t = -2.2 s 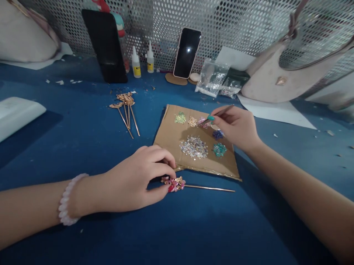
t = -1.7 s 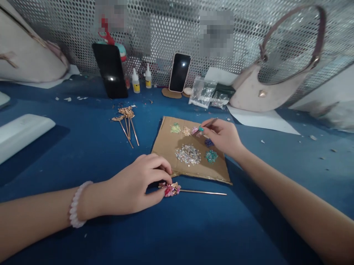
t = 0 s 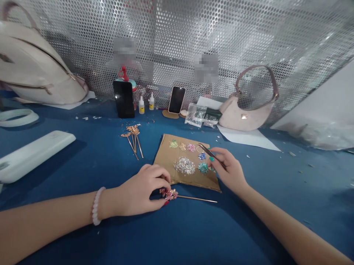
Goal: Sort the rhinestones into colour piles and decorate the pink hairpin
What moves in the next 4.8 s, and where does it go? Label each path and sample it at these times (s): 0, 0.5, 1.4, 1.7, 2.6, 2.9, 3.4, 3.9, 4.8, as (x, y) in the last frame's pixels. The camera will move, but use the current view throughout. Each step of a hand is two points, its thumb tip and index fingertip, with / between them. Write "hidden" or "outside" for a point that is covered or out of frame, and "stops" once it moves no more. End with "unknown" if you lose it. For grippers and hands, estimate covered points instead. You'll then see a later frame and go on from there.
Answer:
metal tweezers: (210, 153) (206, 173) (200, 170) (200, 169) (197, 164) (197, 165) (196, 164) (199, 161) (208, 149)
right hand: (213, 160)/(208, 153) (203, 172)/(195, 171) (195, 168)/(192, 172) (195, 167)/(192, 171) (194, 163)/(192, 167) (194, 164)/(192, 168) (192, 163)/(191, 168) (196, 160)/(194, 163) (209, 150)/(207, 149)

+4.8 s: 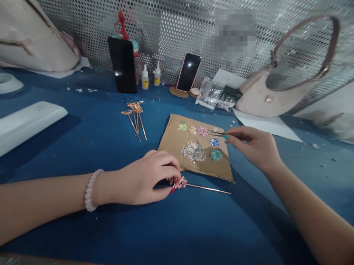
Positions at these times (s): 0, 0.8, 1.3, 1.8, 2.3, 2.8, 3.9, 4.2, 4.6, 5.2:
pink jewelled gold hairpin: (192, 185) (194, 186) (194, 186) (194, 192) (194, 192) (194, 192) (176, 205) (176, 208) (178, 212) (181, 210)
metal tweezers: (225, 135) (225, 140) (224, 140) (222, 140) (220, 141) (219, 142) (227, 129) (222, 133) (232, 131) (225, 135)
left hand: (171, 185)/(180, 186) (172, 186)/(180, 181) (173, 187)/(181, 183) (172, 187)/(180, 185) (172, 188)/(187, 186) (174, 188)/(186, 186) (169, 179)/(184, 185) (171, 210)/(182, 210) (171, 218)/(178, 218) (170, 225)/(176, 225)
right hand: (227, 136)/(223, 134) (227, 141)/(221, 138) (225, 142)/(220, 139) (223, 141)/(216, 137) (222, 142)/(214, 140) (221, 143)/(213, 141) (233, 136)/(219, 133) (230, 139)/(216, 133) (229, 135)/(222, 131) (223, 136)/(217, 134)

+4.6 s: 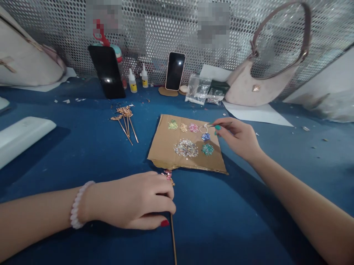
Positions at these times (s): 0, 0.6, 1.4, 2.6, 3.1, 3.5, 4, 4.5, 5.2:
pink jewelled gold hairpin: (171, 210) (175, 208) (182, 205) (169, 196) stops
metal tweezers: (219, 124) (214, 129) (215, 125) (212, 123) (216, 121) (227, 122) (229, 124) (224, 125) (208, 116)
left hand: (164, 217)/(171, 216) (164, 223)/(171, 223) (164, 218)/(185, 215) (163, 204)/(174, 204) (162, 203)/(176, 203) (162, 204)/(176, 204) (163, 205)/(178, 203) stops
right hand: (217, 129)/(211, 125) (212, 130)/(207, 128) (212, 128)/(218, 118) (211, 127)/(215, 119) (213, 126)/(223, 110) (227, 125)/(230, 109) (226, 131)/(221, 114) (224, 131)/(221, 125) (204, 121)/(204, 119)

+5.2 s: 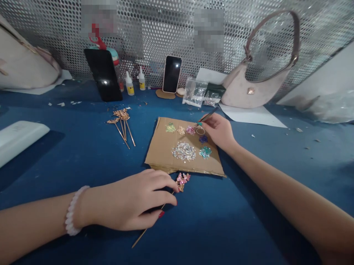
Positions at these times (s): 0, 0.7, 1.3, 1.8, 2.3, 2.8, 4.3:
metal tweezers: (205, 119) (208, 119) (213, 119) (216, 119) (208, 121) (206, 121) (205, 121)
right hand: (201, 124)/(201, 121) (206, 125)/(203, 123) (208, 125)/(207, 122) (212, 124)/(209, 121) (204, 126)/(202, 125) stops

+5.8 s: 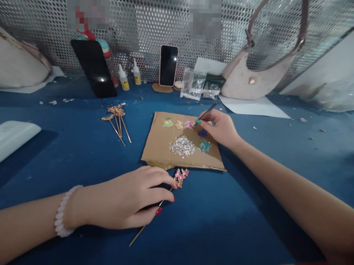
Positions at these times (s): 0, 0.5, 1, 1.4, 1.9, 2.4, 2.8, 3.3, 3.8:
pink jewelled gold hairpin: (165, 198) (164, 198) (165, 206) stops
metal tweezers: (205, 115) (206, 116) (212, 158) (212, 202) (212, 219) (209, 225) (206, 225) (213, 218) (217, 214)
left hand: (158, 204)/(174, 203) (158, 205)/(174, 204) (155, 217)/(173, 220) (158, 219)/(167, 224) (158, 219)/(169, 220) stops
right hand: (200, 122)/(198, 119) (200, 121)/(200, 119) (200, 166)/(200, 165) (199, 197)/(187, 203) (203, 204)/(195, 205) (203, 212)/(194, 210) (204, 215)/(193, 213) (205, 206)/(195, 206) (202, 200)/(194, 203)

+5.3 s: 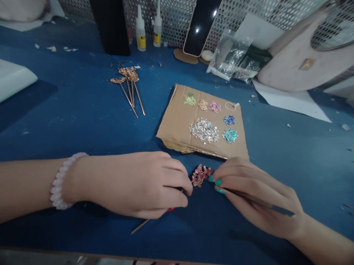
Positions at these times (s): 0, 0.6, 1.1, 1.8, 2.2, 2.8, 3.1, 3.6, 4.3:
metal tweezers: (248, 197) (248, 196) (245, 193) (246, 191) (244, 186) (239, 180) (239, 179) (240, 182) (244, 186)
right hand: (225, 185)/(216, 191) (223, 183)/(216, 188) (223, 184)/(217, 188) (223, 184)/(216, 186) (221, 182)/(214, 185) (219, 178)/(213, 181) (219, 177)/(212, 179) (220, 178)/(212, 182) (220, 182)/(215, 184)

